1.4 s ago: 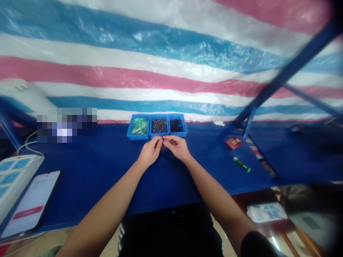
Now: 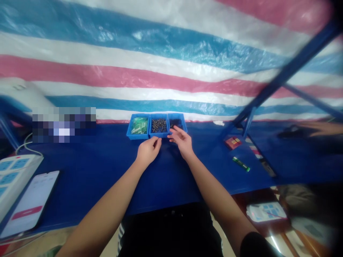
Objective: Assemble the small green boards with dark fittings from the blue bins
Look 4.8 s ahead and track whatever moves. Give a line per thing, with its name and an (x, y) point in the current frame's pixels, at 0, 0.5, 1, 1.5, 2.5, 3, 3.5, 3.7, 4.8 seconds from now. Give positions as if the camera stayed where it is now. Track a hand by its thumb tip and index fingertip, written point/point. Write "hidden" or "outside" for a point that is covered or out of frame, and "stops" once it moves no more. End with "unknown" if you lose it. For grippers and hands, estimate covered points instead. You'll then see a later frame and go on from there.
left hand: (160, 142)/(159, 144) (158, 144)/(158, 143) (163, 145)/(165, 140) (162, 142)/(163, 141) (161, 142)/(161, 144) (161, 142)/(162, 142) (161, 142)/(163, 142) (161, 142)/(162, 144) (161, 142)/(160, 147)
right hand: (172, 134)/(173, 127) (169, 138)/(167, 137) (163, 144)/(163, 142) (166, 141)/(164, 137) (164, 144)/(163, 137) (163, 144)/(162, 139) stops

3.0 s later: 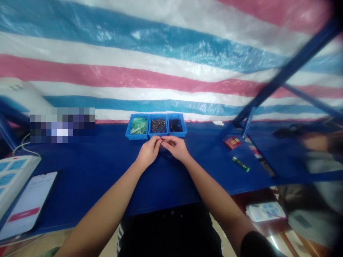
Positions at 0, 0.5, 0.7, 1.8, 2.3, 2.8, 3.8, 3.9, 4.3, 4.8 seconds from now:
small green board with fittings: (161, 140) (161, 140) (161, 140) (161, 141) (161, 140) (162, 140) (161, 141) (161, 141) (159, 140) (154, 138)
left hand: (161, 142)/(162, 142) (161, 142)/(162, 142) (161, 142)/(162, 144) (161, 142)/(160, 147) (160, 142)/(161, 144) (160, 142)/(161, 144) (160, 142)/(160, 148) (159, 141)/(159, 148) (158, 141)/(157, 148) (153, 139)/(152, 146)
right hand: (163, 144)/(162, 139) (163, 143)/(162, 138) (163, 144)/(162, 139) (162, 144)/(161, 140) (163, 144)/(163, 139) (164, 143)/(163, 139) (163, 145)/(161, 141) (162, 144)/(161, 141) (171, 125)/(168, 122) (174, 126)/(171, 126)

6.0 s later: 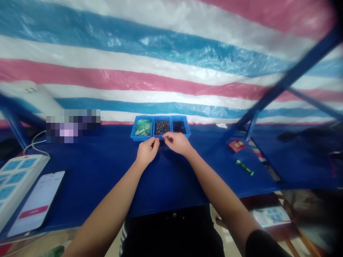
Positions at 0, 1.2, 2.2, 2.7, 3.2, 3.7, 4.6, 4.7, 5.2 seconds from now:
small green board with fittings: (159, 140) (166, 142) (166, 142) (167, 142) (167, 142) (165, 143) (166, 142) (165, 142) (157, 140)
left hand: (158, 141)/(158, 146) (166, 145)/(167, 143) (166, 145)/(167, 144) (166, 145)/(167, 143) (166, 145)/(166, 143) (165, 143)/(164, 144) (165, 143)/(164, 149) (165, 143)/(164, 149) (158, 140)/(159, 144)
right hand: (166, 139)/(162, 137) (170, 144)/(169, 143) (170, 144)/(169, 142) (170, 145)/(168, 142) (171, 144)/(169, 141) (168, 146)/(167, 143) (169, 144)/(169, 141) (173, 141)/(172, 138) (172, 145)/(168, 142)

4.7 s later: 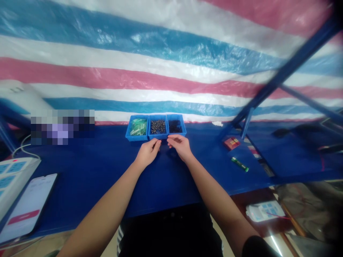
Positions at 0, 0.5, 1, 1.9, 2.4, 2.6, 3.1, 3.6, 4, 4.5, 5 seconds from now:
small green board with fittings: (160, 141) (152, 139) (149, 140) (164, 143) (165, 143) (165, 144) (163, 142) stops
left hand: (160, 143)/(160, 148) (153, 139)/(154, 144) (147, 137)/(150, 141) (165, 146)/(165, 143) (167, 146)/(167, 144) (165, 145)/(166, 147) (163, 144)/(163, 148) (161, 143)/(162, 146) (162, 143)/(162, 143) stops
right hand: (168, 140)/(168, 137) (168, 144)/(164, 141) (166, 146)/(162, 140) (167, 142)/(169, 138) (168, 142)/(169, 137) (168, 140)/(168, 138) (166, 144)/(164, 140) stops

